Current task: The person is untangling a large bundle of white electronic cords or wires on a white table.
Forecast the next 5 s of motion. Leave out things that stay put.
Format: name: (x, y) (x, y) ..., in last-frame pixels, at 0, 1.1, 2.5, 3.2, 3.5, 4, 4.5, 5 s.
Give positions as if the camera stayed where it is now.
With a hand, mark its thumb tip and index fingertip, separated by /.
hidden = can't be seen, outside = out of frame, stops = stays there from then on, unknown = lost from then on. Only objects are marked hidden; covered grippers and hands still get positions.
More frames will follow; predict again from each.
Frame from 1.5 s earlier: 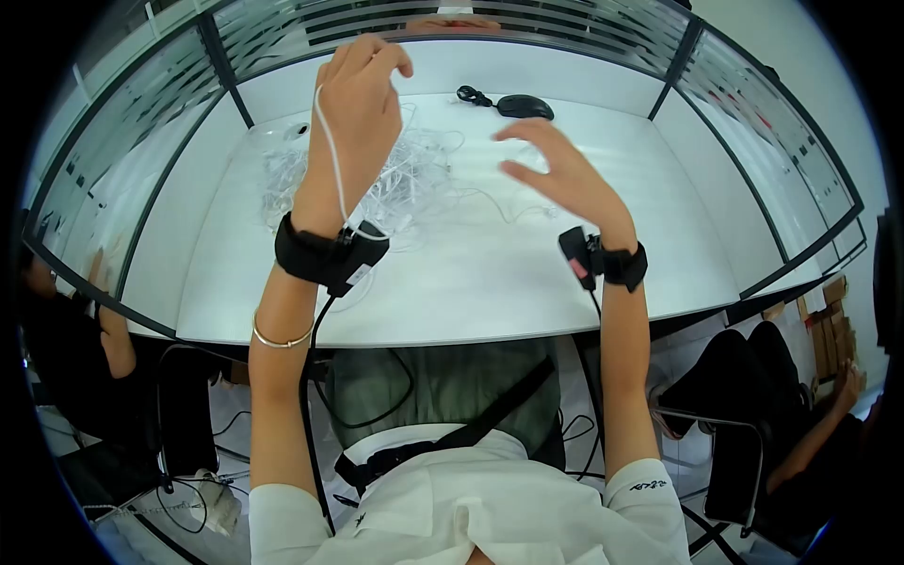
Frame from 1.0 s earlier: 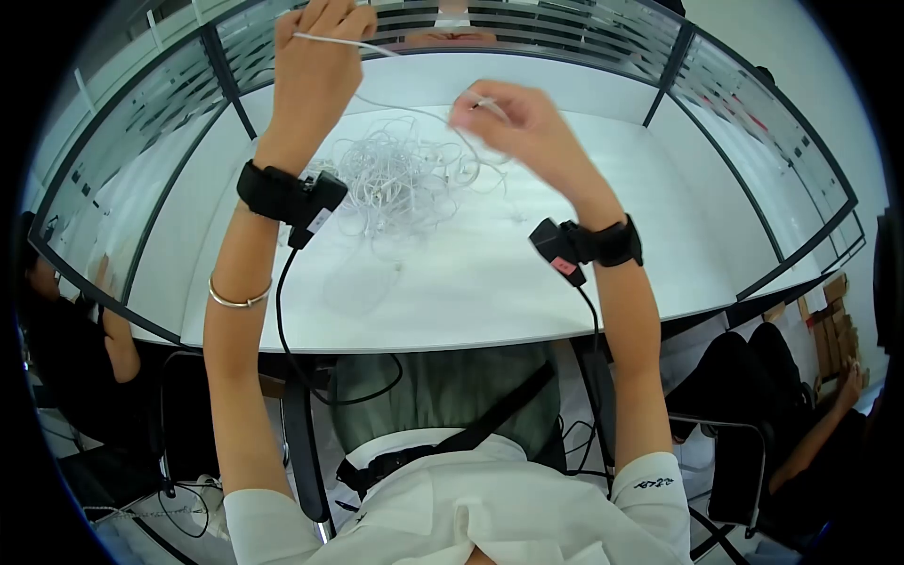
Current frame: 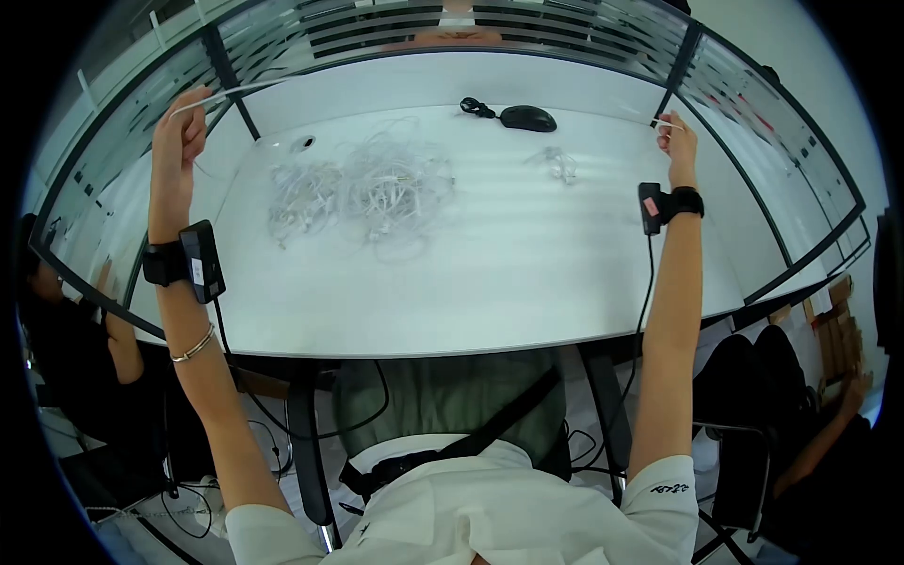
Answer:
white wired earphones: (431, 99) (447, 263) (454, 200) (462, 203) (464, 191) (425, 161) (431, 161) (409, 168)
left hand: (189, 98)/(209, 85) (168, 154)/(197, 187) (432, 173)/(444, 235) (398, 299)/(390, 305) (359, 267)/(356, 282) (232, 235)/(240, 256) (261, 210)/(268, 201) (234, 206)/(228, 199)
right hand: (671, 109)/(659, 117) (694, 140)/(677, 163) (457, 78)/(472, 79) (544, 65)/(553, 82) (599, 65)/(593, 96) (610, 109)/(609, 138) (595, 131)/(592, 149) (566, 150)/(579, 169)

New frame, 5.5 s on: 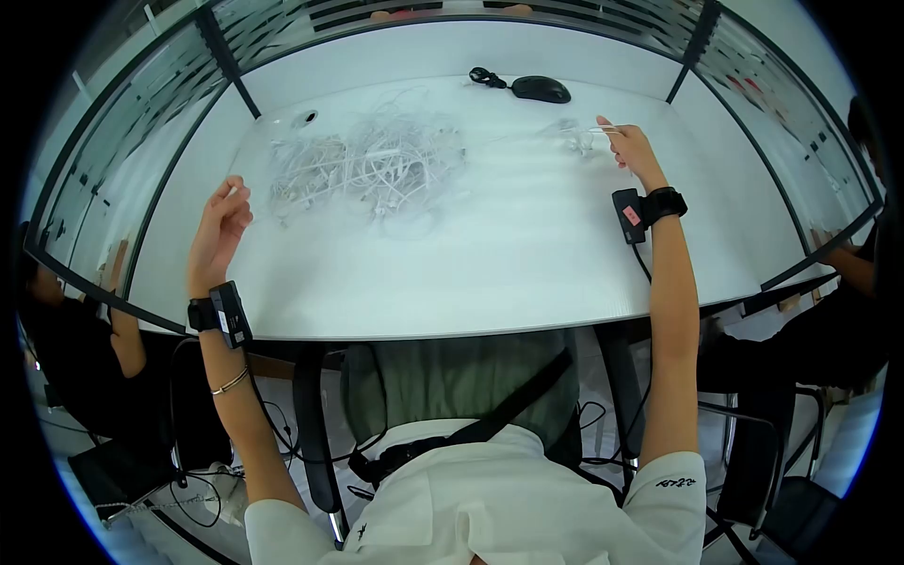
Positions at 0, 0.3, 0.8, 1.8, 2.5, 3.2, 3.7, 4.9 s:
white wired earphones: (421, 147) (410, 141) (430, 148) (488, 183) (420, 146) (429, 118) (418, 129) (399, 310)
left hand: (242, 189)/(240, 182) (216, 174)/(215, 159) (241, 193)/(239, 183) (314, 258)/(308, 264) (233, 190)/(233, 193) (170, 179)/(186, 138) (191, 165)/(193, 152) (370, 150)/(390, 178)
right hand: (600, 124)/(609, 147) (596, 129)/(609, 151) (613, 116)/(619, 145) (663, 109)/(652, 137) (602, 127)/(616, 152) (636, 120)/(636, 146) (599, 120)/(612, 147) (362, 259)/(407, 253)

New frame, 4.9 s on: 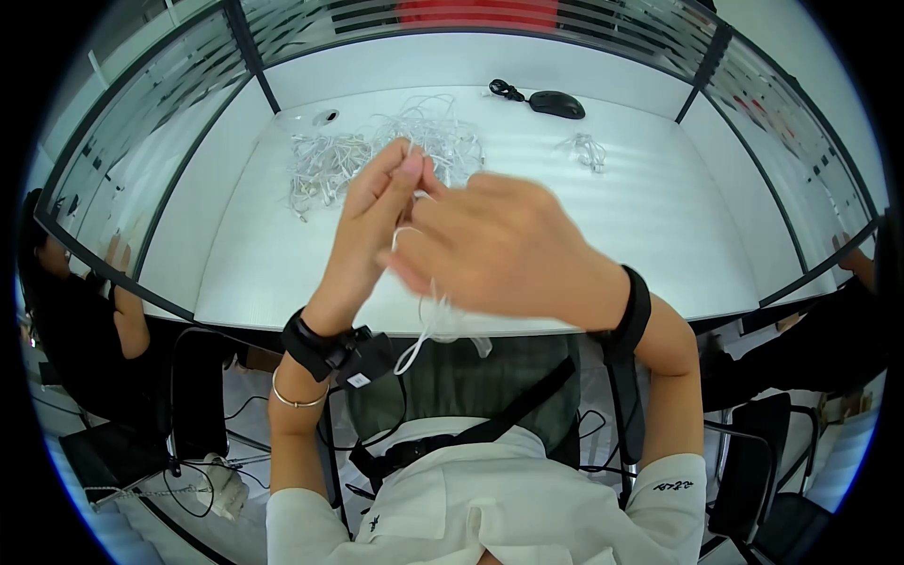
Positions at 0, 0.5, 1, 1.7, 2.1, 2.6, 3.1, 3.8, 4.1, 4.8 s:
white wired earphones: (431, 304) (435, 231) (448, 232) (439, 201) (463, 219) (485, 210) (505, 215) (542, 211) (542, 228) (527, 223)
left hand: (411, 152)/(427, 180) (449, 173)/(465, 196) (453, 185)/(444, 239) (441, 194)/(430, 243) (467, 205)/(468, 235) (485, 225)/(496, 229) (486, 251)/(483, 285) (460, 272)/(465, 295) (465, 292)/(468, 321) (407, 260)/(391, 306)
right hand: (401, 252)/(445, 249) (471, 176)/(485, 168) (466, 187)/(471, 178) (465, 238)/(433, 203) (446, 176)/(402, 216) (546, 97)/(541, 171) (643, 69)/(633, 140) (705, 89)/(693, 143) (697, 97)/(679, 158) (687, 111)/(667, 173)

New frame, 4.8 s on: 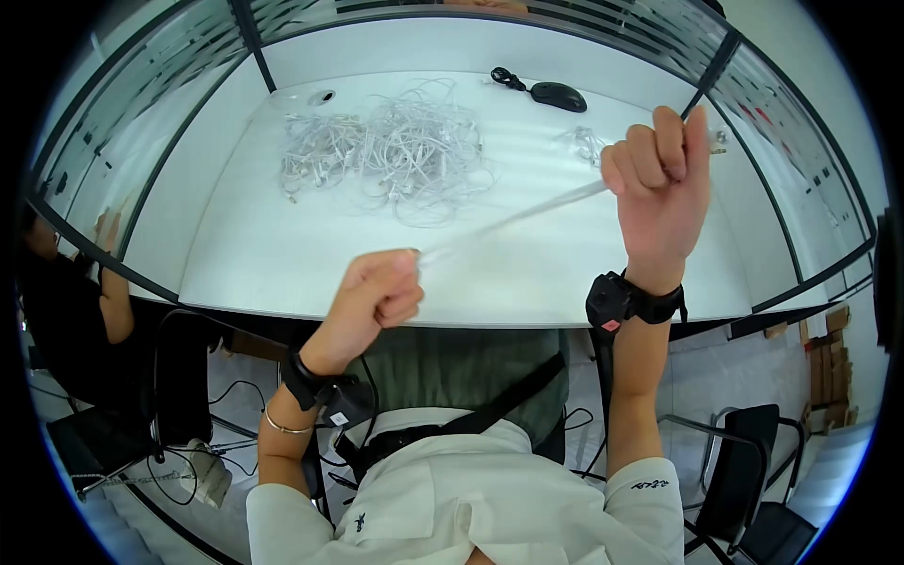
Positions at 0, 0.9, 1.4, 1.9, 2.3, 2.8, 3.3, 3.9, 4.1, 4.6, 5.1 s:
white wired earphones: (530, 212) (470, 224) (442, 259) (427, 247) (450, 237) (452, 239) (479, 243) (445, 221) (427, 223) (433, 264) (414, 216)
left hand: (399, 245)/(380, 293) (343, 231)/(326, 271) (368, 306)/(402, 243) (423, 259)/(435, 297) (405, 272)/(394, 321) (391, 274)/(384, 312) (412, 286)/(389, 328) (427, 201)/(416, 246) (412, 207)/(437, 235) (424, 202)/(450, 212) (400, 201)/(420, 212)
right hand: (701, 110)/(677, 171) (569, 165)/(571, 228) (480, 157)/(521, 227) (468, 142)/(510, 214) (510, 120)/(544, 195) (506, 156)/(543, 227) (580, 130)/(580, 207) (474, 218)/(467, 259) (435, 227)/(451, 260) (433, 276)/(422, 266) (449, 203)/(440, 231)

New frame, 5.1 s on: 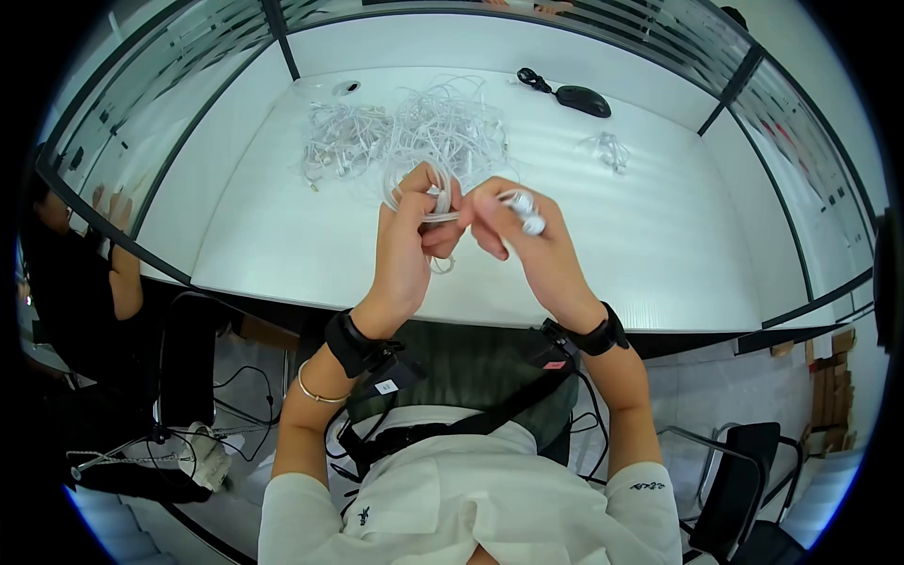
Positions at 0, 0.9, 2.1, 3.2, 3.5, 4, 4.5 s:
white wired earphones: (444, 209) (484, 253) (468, 210) (480, 194) (470, 219) (491, 208) (541, 186)
left hand: (430, 194)/(448, 206) (485, 277)/(502, 279) (475, 225)/(484, 217) (456, 159)/(472, 198) (469, 174)/(482, 206) (465, 177)/(484, 208) (485, 226)/(477, 263)
right hand: (481, 198)/(469, 225) (475, 228)/(479, 196) (486, 212)/(484, 194) (493, 218)/(503, 206) (485, 233)/(494, 217) (506, 201)/(508, 190) (604, 139)/(588, 139)

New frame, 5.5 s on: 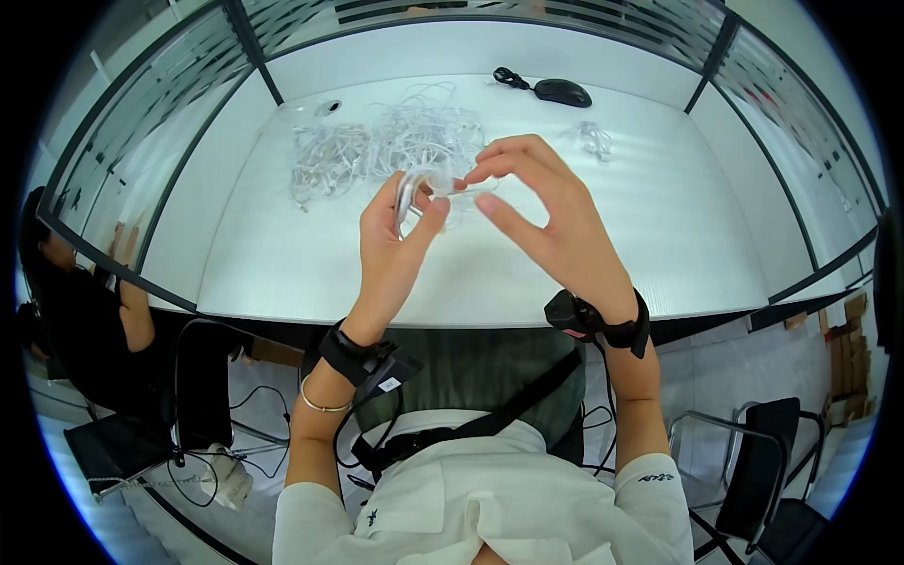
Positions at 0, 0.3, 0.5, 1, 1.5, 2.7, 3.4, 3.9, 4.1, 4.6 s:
white wired earphones: (428, 191) (452, 208) (453, 207) (470, 210) (472, 221) (470, 194) (477, 190) (482, 193) (499, 212) (640, 98)
left hand: (448, 199)/(433, 209) (474, 223)/(459, 206) (477, 223)/(469, 204) (479, 229)/(478, 169) (474, 206)/(463, 188) (471, 198)/(477, 188) (472, 191)/(487, 172) (508, 212)/(502, 183) (521, 241)/(520, 205) (517, 228)/(524, 230)
right hand: (482, 205)/(480, 183) (481, 203)/(485, 206) (483, 201)/(492, 199) (486, 208)/(485, 199) (492, 199)/(482, 198) (484, 213)/(469, 172) (502, 196)/(494, 179) (481, 218)/(487, 179) (482, 224)/(489, 200) (635, 101)/(641, 94)

